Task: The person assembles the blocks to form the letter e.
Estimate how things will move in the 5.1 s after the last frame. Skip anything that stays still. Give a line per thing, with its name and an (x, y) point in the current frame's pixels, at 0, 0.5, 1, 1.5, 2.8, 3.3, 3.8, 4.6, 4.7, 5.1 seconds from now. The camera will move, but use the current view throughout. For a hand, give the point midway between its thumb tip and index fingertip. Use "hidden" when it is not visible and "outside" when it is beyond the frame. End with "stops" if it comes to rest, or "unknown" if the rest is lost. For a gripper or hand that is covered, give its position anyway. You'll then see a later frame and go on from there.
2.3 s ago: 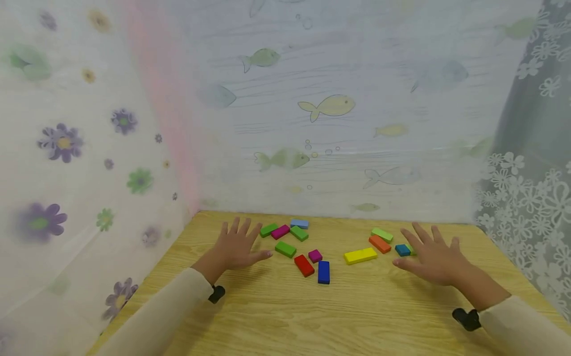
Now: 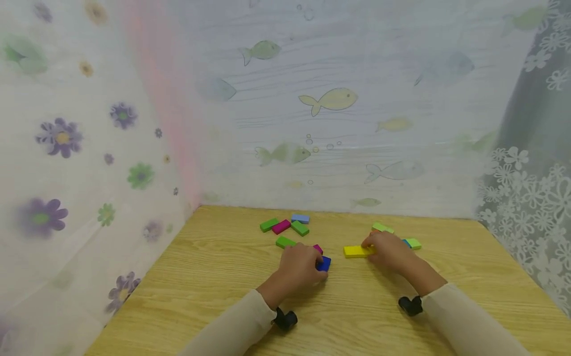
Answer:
dark blue block: (323, 266) (315, 266) (308, 266) (314, 272) (321, 282) stops
long yellow block: (360, 251) (361, 254) (356, 259) (356, 266) (353, 283) stops
left hand: (321, 271) (311, 269) (306, 267) (309, 272) (313, 284) stops
right hand: (361, 253) (362, 258) (358, 260) (360, 268) (356, 285) stops

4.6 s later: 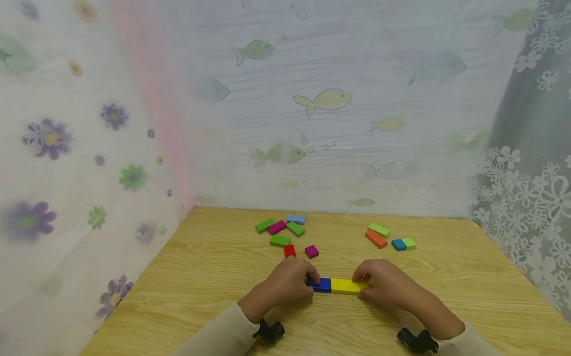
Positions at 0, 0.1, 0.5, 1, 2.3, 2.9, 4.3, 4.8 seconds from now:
orange block: (377, 238) (377, 238) (377, 238) (377, 238) (375, 238) (375, 237) (373, 243) (369, 250)
right hand: (351, 290) (351, 290) (351, 287) (357, 264) (371, 237) (371, 240) (370, 245) (366, 253)

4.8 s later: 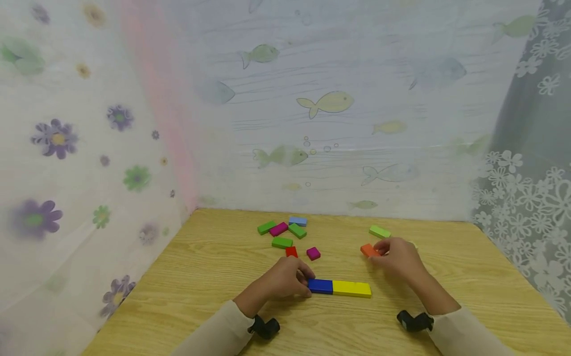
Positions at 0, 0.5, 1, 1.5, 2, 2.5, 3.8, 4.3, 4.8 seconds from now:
orange block: (371, 252) (368, 260) (369, 269) (368, 272) stops
right hand: (368, 255) (364, 263) (365, 271) (363, 275) stops

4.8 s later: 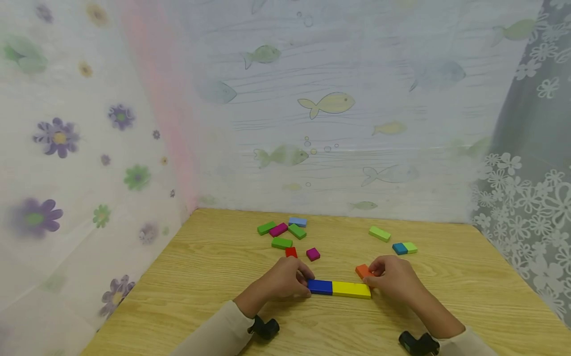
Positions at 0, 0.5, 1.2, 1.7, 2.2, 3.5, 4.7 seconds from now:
right hand: (362, 276) (366, 268) (372, 250) (375, 242) (379, 236) (381, 240) (374, 240)

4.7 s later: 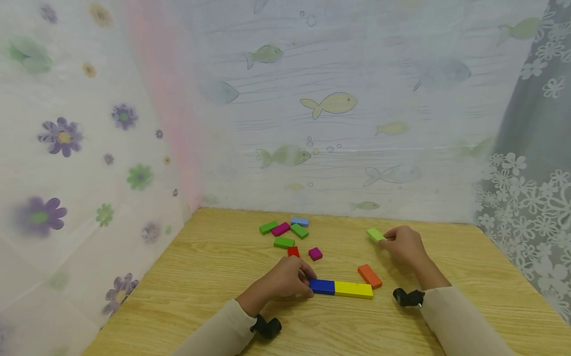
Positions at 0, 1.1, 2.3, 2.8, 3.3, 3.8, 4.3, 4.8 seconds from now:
long lime green block: (377, 236) (364, 243) (352, 255) (349, 257) stops
right hand: (378, 241) (364, 248) (353, 259) (351, 261) stops

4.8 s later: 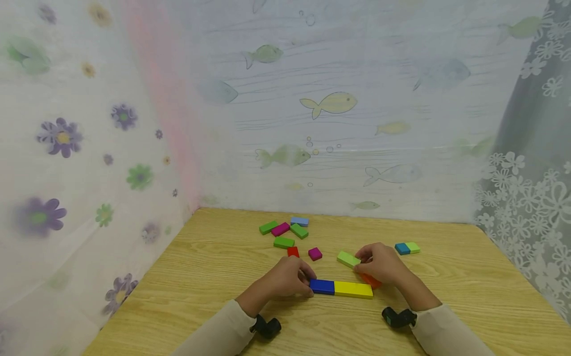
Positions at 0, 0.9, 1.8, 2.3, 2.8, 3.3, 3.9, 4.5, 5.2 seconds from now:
small magenta square block: (315, 253) (315, 253) (315, 253) (315, 253) (315, 253) (315, 253) (315, 253) (315, 253) (296, 251)
left hand: (310, 289) (311, 289) (310, 288) (310, 288) (311, 289) (312, 288) (303, 258) (312, 255) (293, 255)

